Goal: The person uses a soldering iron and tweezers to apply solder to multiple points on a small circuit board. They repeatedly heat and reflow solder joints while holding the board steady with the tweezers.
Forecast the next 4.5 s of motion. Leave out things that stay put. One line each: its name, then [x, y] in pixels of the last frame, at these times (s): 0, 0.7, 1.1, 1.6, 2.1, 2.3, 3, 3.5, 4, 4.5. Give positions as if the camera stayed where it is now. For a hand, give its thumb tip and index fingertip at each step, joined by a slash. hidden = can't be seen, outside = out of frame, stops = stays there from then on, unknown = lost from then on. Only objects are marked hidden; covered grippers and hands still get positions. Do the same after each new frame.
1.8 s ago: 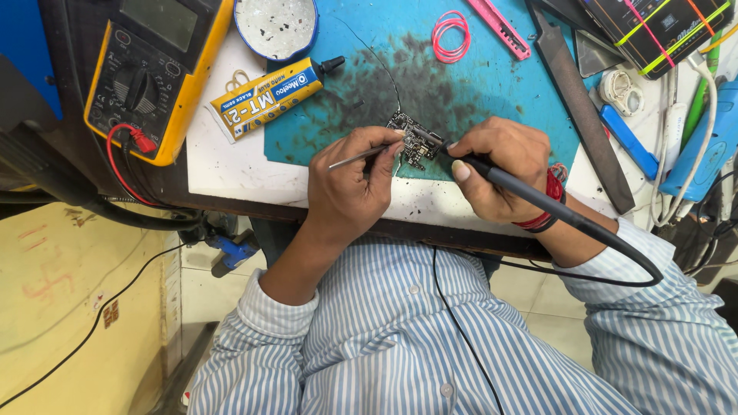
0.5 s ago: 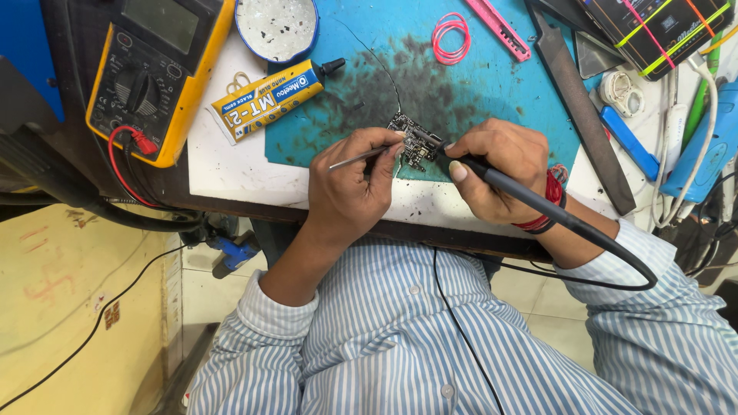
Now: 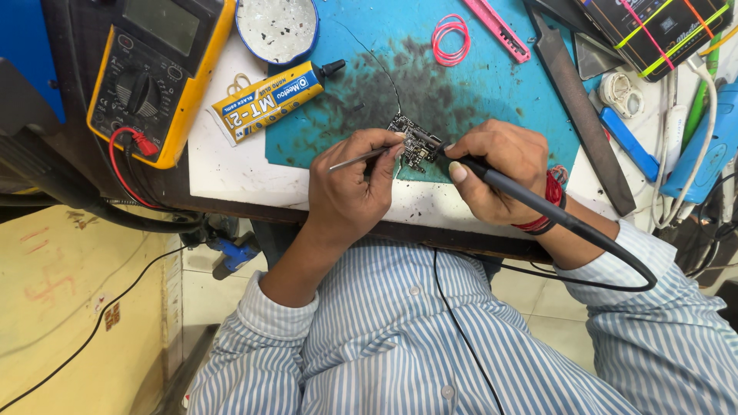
black soldering iron: [498, 180] [494, 184] [493, 186] [492, 188] [492, 190] [490, 188] [472, 164] [461, 174] [514, 180] [498, 188]
right hand: [455, 162]/[460, 151] [452, 164]/[456, 154] [452, 166]/[455, 155] [451, 167]/[455, 155] [451, 168]/[455, 155] [453, 169]/[455, 156] [431, 161]/[444, 124] [425, 178]/[434, 131] [461, 164]/[470, 151] [453, 167]/[457, 162]

